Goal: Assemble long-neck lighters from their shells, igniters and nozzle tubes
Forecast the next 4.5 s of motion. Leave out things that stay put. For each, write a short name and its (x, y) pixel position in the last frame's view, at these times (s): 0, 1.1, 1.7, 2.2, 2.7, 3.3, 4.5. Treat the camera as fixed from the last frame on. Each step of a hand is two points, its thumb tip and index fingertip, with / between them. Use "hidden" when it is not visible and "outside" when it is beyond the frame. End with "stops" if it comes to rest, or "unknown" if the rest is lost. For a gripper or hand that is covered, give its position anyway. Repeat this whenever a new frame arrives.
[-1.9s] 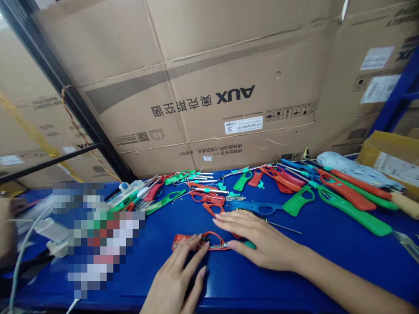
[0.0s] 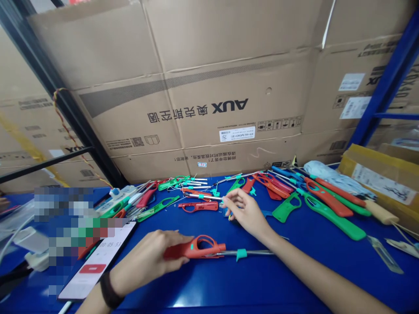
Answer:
red lighter shell cover: (193, 249) (191, 249) (199, 231) (202, 232) (202, 233) stops
red lighter body with nozzle tube: (196, 255) (193, 256) (200, 238) (204, 238) (204, 240) stops
left hand: (184, 256)/(196, 239) (178, 267)/(187, 240) (185, 242)/(189, 225) (190, 241)/(194, 226) (191, 244)/(194, 225) (189, 243)/(195, 227) (189, 244)/(194, 229)
right hand: (222, 198)/(226, 201) (219, 258)/(212, 252) (225, 238)/(217, 234) (225, 236)/(221, 234) (223, 235)/(221, 235) (223, 239)/(223, 238) (221, 241)/(220, 242)

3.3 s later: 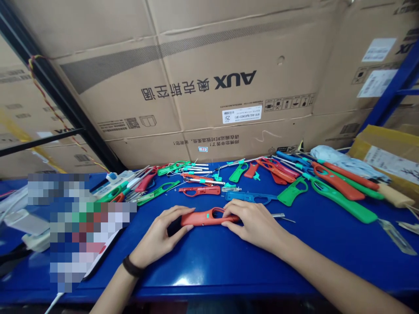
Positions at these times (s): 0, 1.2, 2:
right hand: (226, 221)/(225, 221) (224, 223)/(222, 225) (222, 223)/(217, 218)

